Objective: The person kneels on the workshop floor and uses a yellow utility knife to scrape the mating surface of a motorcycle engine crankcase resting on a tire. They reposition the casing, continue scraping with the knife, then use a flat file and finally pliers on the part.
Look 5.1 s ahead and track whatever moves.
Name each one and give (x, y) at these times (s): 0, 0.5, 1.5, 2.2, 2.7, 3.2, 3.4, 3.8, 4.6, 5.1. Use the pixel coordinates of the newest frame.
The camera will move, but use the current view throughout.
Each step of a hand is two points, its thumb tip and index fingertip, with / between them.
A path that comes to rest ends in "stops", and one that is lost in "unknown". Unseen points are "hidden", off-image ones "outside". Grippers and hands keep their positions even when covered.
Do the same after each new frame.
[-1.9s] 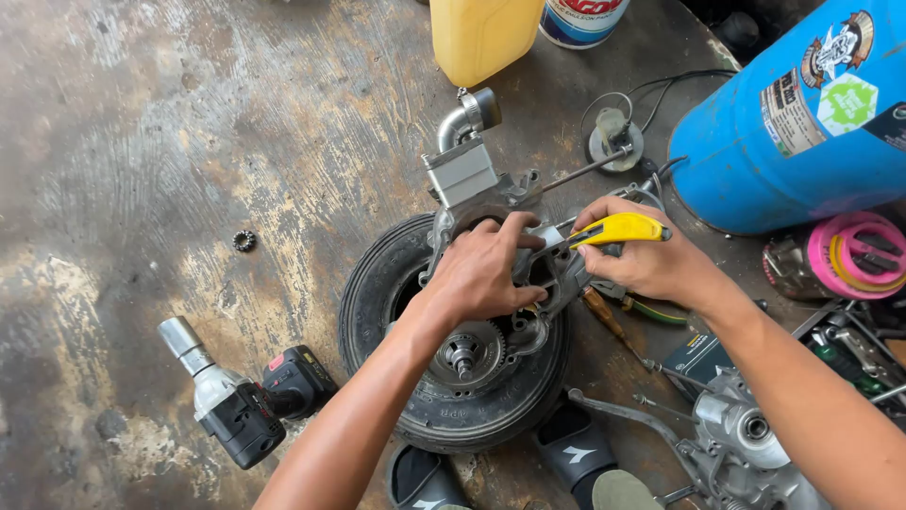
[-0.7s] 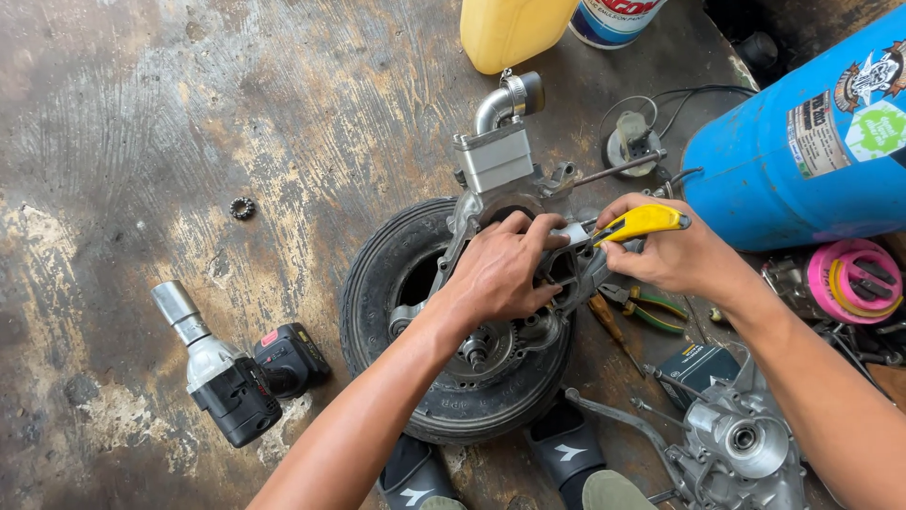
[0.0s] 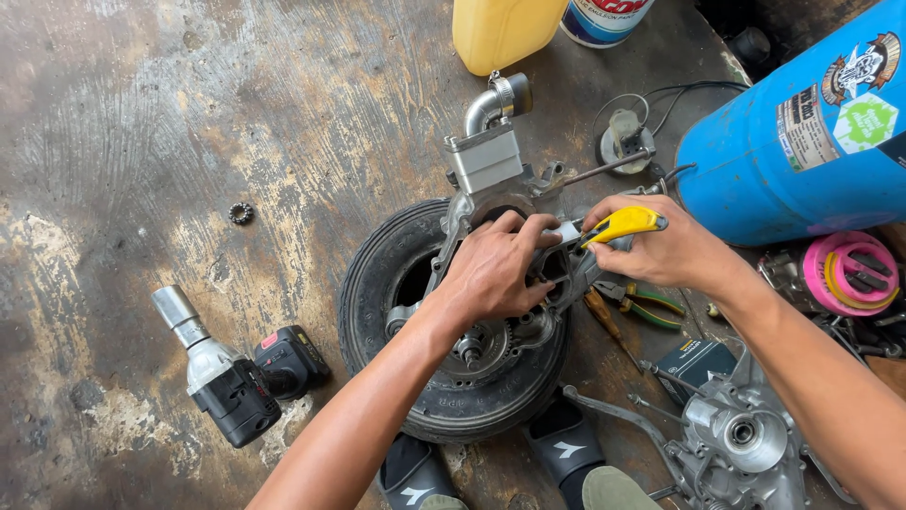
yellow utility knife: (623, 224) (617, 228) (653, 209) (642, 222) (623, 223) (613, 218) (588, 208) (577, 182) (605, 172) (653, 159)
left hand: (544, 285)/(553, 221) (545, 285)/(552, 222) (554, 286)/(553, 244) (557, 255)/(555, 220) (556, 252)/(563, 231) (551, 246)/(560, 226) (551, 248)/(561, 226) (553, 252)/(559, 226) (569, 253)/(560, 225) (593, 229)/(584, 223)
right hand: (598, 251)/(588, 232) (593, 249)/(586, 230) (614, 248)/(603, 221) (603, 250)/(600, 217) (597, 248)/(591, 231) (592, 243)/(592, 230) (584, 235)/(589, 231) (577, 219)/(586, 221) (590, 216)/(582, 210) (616, 200)/(608, 201)

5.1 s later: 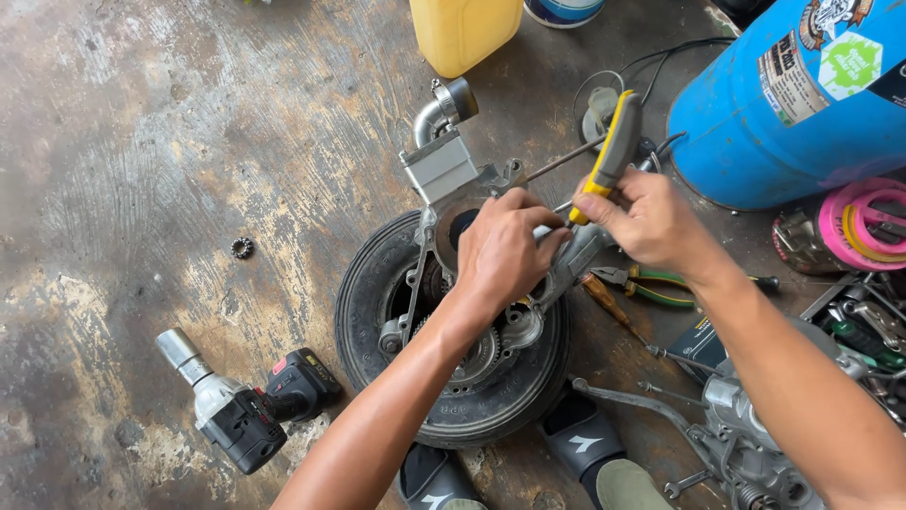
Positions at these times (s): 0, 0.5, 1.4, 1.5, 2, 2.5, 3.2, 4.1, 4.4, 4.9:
yellow utility knife: (610, 156) (721, 179) (624, 248) (617, 248) (609, 253) (614, 259) (666, 233) (578, 308) (608, 316) (633, 298)
left hand: (564, 234)/(555, 228) (643, 334)/(628, 338) (619, 362)/(600, 351) (604, 340)/(590, 325) (517, 256)/(517, 217) (517, 252)/(522, 217) (550, 262)/(554, 236) (523, 238)/(546, 223) stops
right hand: (579, 203)/(573, 204) (676, 219)/(670, 215) (581, 255)/(590, 239) (577, 256)/(587, 241) (563, 254)/(577, 239) (571, 259)/(579, 237) (624, 241)/(620, 232) (561, 281)/(571, 267) (585, 285)/(598, 272) (602, 275)/(608, 257)

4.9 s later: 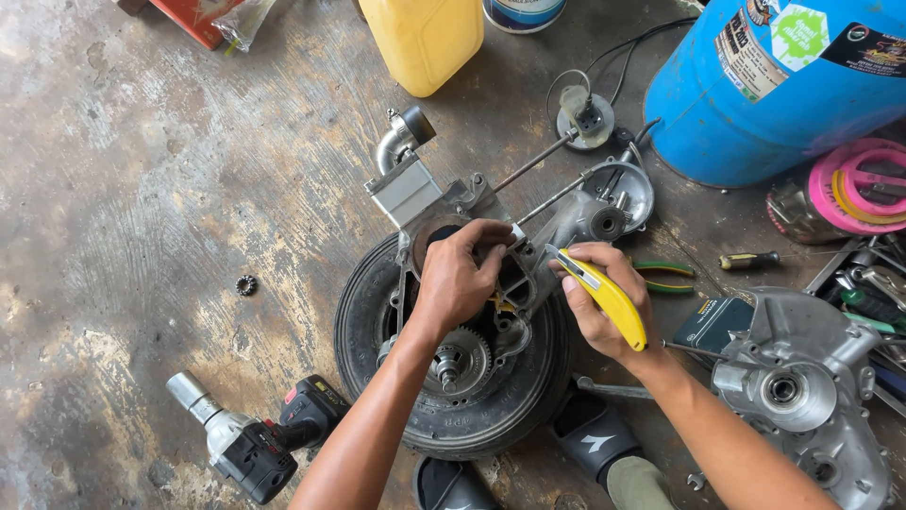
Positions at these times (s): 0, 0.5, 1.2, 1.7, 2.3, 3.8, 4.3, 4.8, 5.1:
yellow utility knife: (604, 295) (620, 285) (644, 294) (602, 264) (569, 286) (573, 282) (554, 313) (553, 312) (560, 309)
left hand: (496, 248)/(510, 226) (491, 255)/(503, 233) (536, 254)/(542, 231) (523, 222)/(530, 210) (510, 241)/(523, 228) (497, 239)/(521, 229) stops
right hand: (571, 275)/(575, 256) (576, 262)/(584, 243) (664, 279)/(635, 250) (598, 272)/(615, 223) (547, 280)/(551, 264) (559, 287)/(553, 255) (543, 299)/(547, 278) (540, 302)/(545, 279) (549, 300)/(555, 278)

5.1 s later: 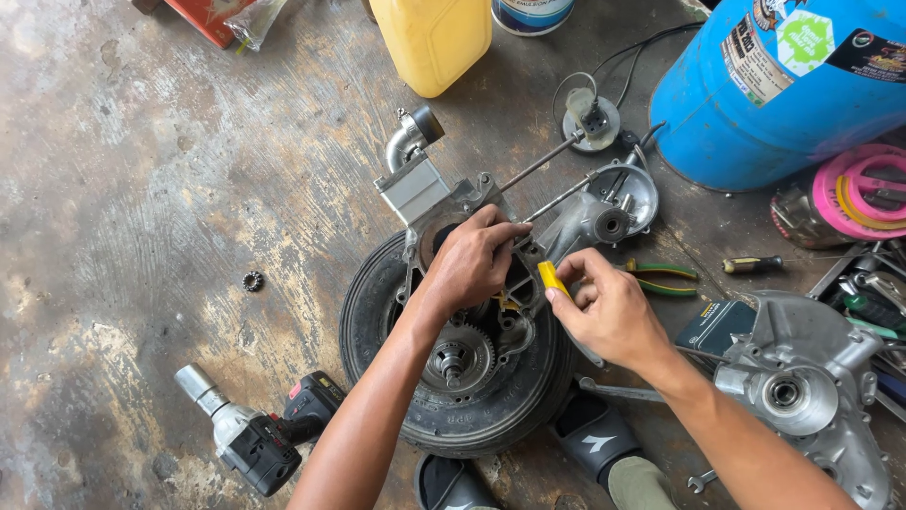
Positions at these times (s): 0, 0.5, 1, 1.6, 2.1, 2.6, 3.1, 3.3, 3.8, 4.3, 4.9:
yellow utility knife: (566, 309) (557, 313) (554, 312) (552, 314) (548, 311) (555, 316) (571, 308) (551, 316) (570, 310) (611, 281) (637, 257)
right hand: (555, 299)/(561, 278) (549, 291)/(552, 276) (546, 299)/(551, 278) (547, 287)/(553, 269) (541, 275)/(546, 268) (544, 293)/(551, 274) (558, 293)/(557, 269) (543, 289)/(549, 272) (554, 289)/(554, 269) (586, 258)/(569, 248) (583, 263)/(580, 240)

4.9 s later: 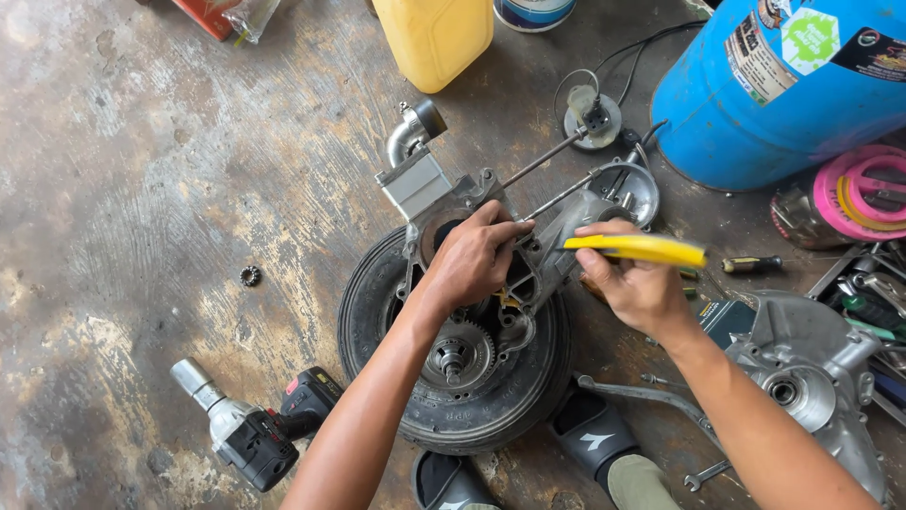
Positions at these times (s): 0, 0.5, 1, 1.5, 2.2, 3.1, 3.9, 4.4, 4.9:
yellow utility knife: (634, 248) (602, 278) (588, 276) (628, 250) (573, 305) (560, 311) (561, 315) (578, 305) (605, 282)
right hand: (580, 253)/(577, 230) (547, 264)/(554, 246) (540, 265)/(531, 247) (571, 233)/(568, 222) (537, 278)/(550, 267) (530, 271)/(549, 277) (532, 273)/(550, 277) (540, 272)/(557, 266) (556, 267)/(570, 250)

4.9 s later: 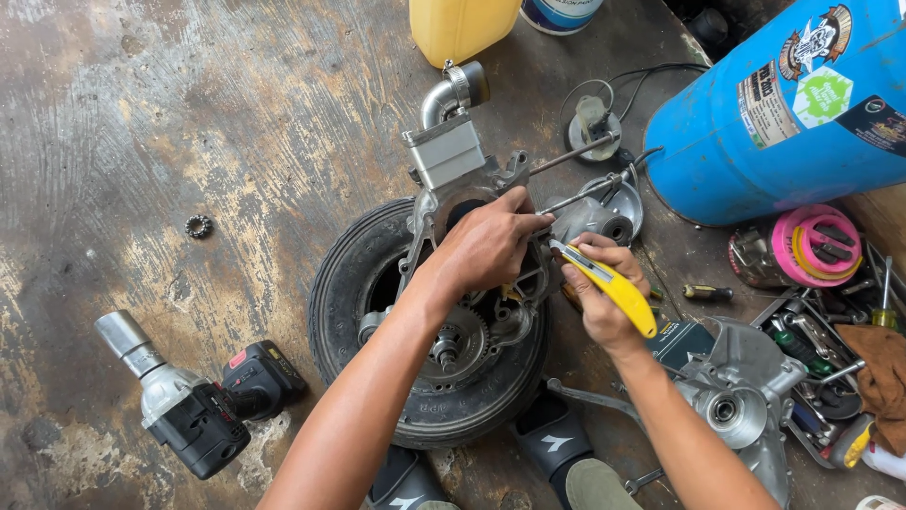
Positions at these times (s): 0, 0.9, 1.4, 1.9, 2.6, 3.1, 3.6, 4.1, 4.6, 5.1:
yellow utility knife: (612, 286) (626, 275) (577, 304) (560, 303) (583, 303) (608, 289) (630, 242) (621, 236) (614, 223) (611, 225)
right hand: (565, 265)/(582, 251) (565, 258)/(579, 243) (548, 263)/(564, 256) (544, 264)/(560, 261) (553, 262)/(569, 257) (560, 258)/(576, 249) (571, 248)/(585, 227) (566, 246)/(583, 227) (564, 241)/(574, 229) (565, 239)/(578, 230)

